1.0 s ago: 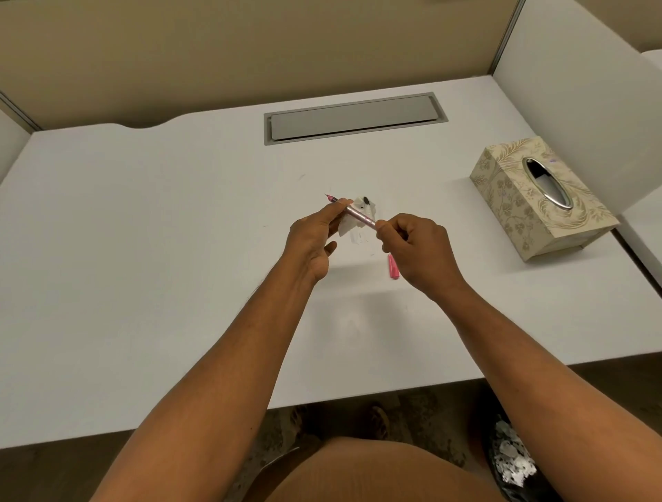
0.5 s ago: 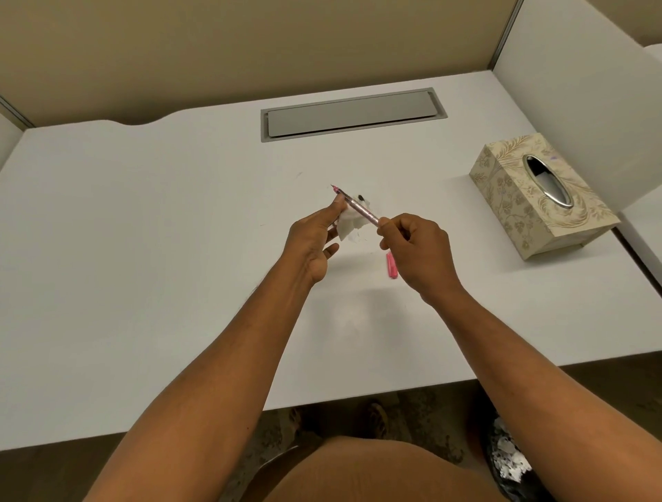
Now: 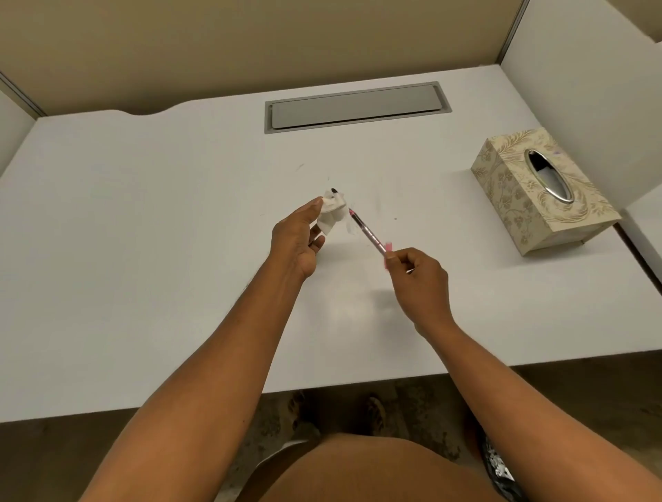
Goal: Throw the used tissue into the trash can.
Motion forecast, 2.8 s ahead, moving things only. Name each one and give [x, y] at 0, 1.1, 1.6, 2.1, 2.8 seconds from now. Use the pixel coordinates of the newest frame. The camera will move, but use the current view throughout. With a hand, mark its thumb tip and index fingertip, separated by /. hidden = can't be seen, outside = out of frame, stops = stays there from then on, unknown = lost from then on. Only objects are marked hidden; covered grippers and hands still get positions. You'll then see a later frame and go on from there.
pink and silver fountain pen: [371, 236] [363, 273] [357, 293] stops
ink-stained white tissue: [331, 211] [326, 258] [354, 271] [426, 313] [638, 435]
left hand: [326, 202]/[322, 203] [317, 249]/[316, 249] [345, 263]/[348, 259] [422, 305]/[418, 293] [581, 391]/[583, 382]
right hand: [391, 250]/[388, 266] [368, 277]/[382, 277] [368, 273]/[369, 276] [444, 314]/[435, 317] [657, 448]/[643, 460]

